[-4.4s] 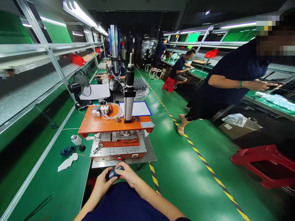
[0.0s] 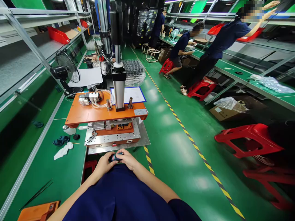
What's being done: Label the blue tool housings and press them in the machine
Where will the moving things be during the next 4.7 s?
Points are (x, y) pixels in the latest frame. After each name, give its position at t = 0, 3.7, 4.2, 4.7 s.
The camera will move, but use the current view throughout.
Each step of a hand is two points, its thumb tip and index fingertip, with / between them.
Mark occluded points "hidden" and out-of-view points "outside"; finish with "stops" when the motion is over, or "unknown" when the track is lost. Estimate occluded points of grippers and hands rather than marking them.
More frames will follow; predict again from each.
blue tool housing: (115, 158) outside stops
left hand: (116, 161)/(116, 153) outside outside outside

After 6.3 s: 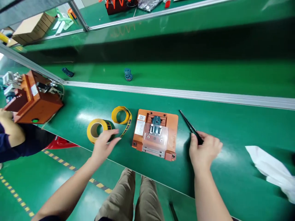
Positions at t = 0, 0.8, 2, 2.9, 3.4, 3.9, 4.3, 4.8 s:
black tweezers: (191, 127) (193, 126) (146, 105) (187, 116) (185, 115) (184, 116) (231, 124) (196, 130)
clear hinged jig lid: (155, 138) (155, 138) (155, 138) (155, 138) (155, 138) (155, 138) (155, 138) (158, 162)
left hand: (120, 140)/(119, 132) (126, 108)/(128, 103) (123, 120)/(121, 122) (145, 142)/(147, 135) (153, 156)/(157, 146) (153, 151)/(159, 137) (161, 161)/(162, 132) (153, 161)/(161, 161)
right hand: (192, 134)/(196, 133) (197, 134)/(198, 134) (133, 111)/(136, 110) (169, 122)/(170, 121) (168, 123)/(170, 121) (167, 123)/(168, 122) (200, 125)/(201, 121) (196, 139)/(201, 130)

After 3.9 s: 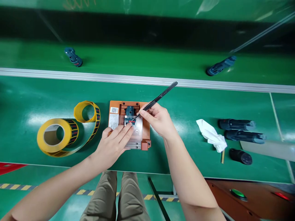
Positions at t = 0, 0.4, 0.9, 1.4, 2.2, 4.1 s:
black tweezers: (155, 101) (193, 104) (165, 115) (168, 117) stops
clear hinged jig lid: (133, 132) (133, 132) (135, 155) (129, 158) (129, 158) hidden
left hand: (129, 144)/(133, 128) (138, 152)/(135, 122) (129, 156)/(137, 157) (122, 160)/(119, 146) (121, 158)/(120, 145) unknown
right hand: (139, 112)/(141, 110) (169, 108)/(169, 105) (164, 122)/(168, 114) (137, 129)/(129, 124) (126, 125)/(133, 115) unknown

